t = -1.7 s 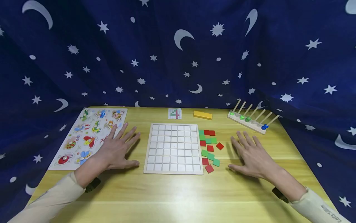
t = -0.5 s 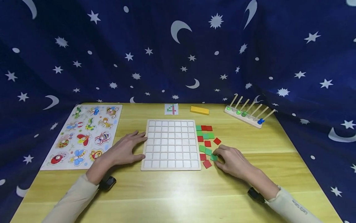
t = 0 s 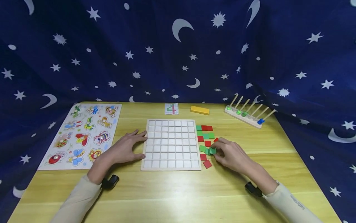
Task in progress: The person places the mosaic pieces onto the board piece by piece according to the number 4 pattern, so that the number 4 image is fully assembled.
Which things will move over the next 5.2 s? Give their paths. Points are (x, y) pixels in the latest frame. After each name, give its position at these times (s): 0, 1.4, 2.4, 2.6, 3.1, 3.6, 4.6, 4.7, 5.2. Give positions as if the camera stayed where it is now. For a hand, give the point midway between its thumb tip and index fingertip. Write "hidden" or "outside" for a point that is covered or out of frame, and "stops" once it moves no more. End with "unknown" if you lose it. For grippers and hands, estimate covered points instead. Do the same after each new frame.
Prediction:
green square mosaic tile: (212, 151) (181, 124) stops
green square mosaic tile: (199, 128) (199, 128) (199, 128) (199, 128) (199, 128) (199, 128) (198, 126) (198, 125) (192, 120)
right hand: (217, 153) (185, 124) (183, 126) (182, 125) (192, 122) (203, 126) (202, 128) (202, 127) (195, 122)

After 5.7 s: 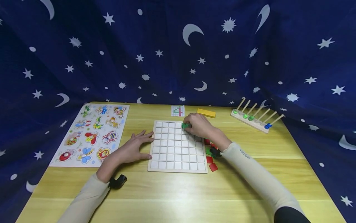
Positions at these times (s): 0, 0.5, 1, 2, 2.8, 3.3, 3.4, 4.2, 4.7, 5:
green square mosaic tile: (187, 126) (178, 130) stops
green square mosaic tile: hidden hidden hidden hidden (205, 134) (205, 132) (204, 131) (180, 134) (171, 135) (170, 136)
right hand: (189, 128) (183, 133) (180, 134) (209, 134) (212, 136) (212, 134) (210, 134) (183, 136) (175, 138) (175, 140)

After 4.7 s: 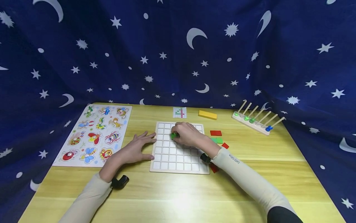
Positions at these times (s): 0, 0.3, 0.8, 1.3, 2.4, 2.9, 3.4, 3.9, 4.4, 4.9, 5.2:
green square mosaic tile: (220, 141) (220, 141) hidden hidden (220, 140) (211, 137) (191, 139) (173, 142) (166, 143) stops
right hand: (178, 139) (178, 140) (182, 134) (202, 137) (223, 141) (214, 139) (193, 141) (176, 144) (169, 146) (180, 146) (201, 146)

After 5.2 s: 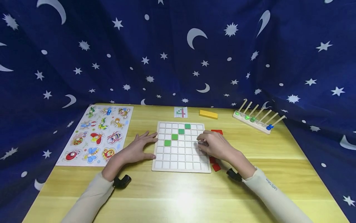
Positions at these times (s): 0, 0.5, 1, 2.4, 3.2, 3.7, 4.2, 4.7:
green square mosaic tile: (218, 155) (218, 155) (219, 154) (170, 149) (167, 149) stops
right hand: (202, 145) (220, 156) (224, 156) (174, 151) (171, 152) (191, 150) (211, 153) (214, 153)

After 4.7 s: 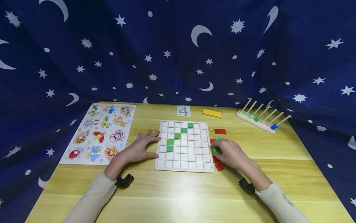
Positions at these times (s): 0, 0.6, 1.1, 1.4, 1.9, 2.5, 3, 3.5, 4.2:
green square mosaic tile: (214, 151) (215, 150) (211, 147) (201, 147) (187, 148) (178, 148) stops
right hand: (218, 152) (219, 153) (213, 150) (203, 150) (189, 151) (179, 151) (179, 151) (187, 151) (212, 144)

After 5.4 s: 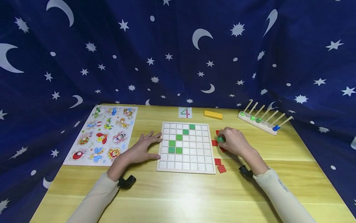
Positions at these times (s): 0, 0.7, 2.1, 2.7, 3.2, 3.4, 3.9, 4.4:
green square mosaic tile: (220, 139) (201, 146) (186, 150) stops
right hand: (224, 141) (204, 149) (188, 153) (195, 150) (212, 142) (219, 139) (229, 134) (230, 134)

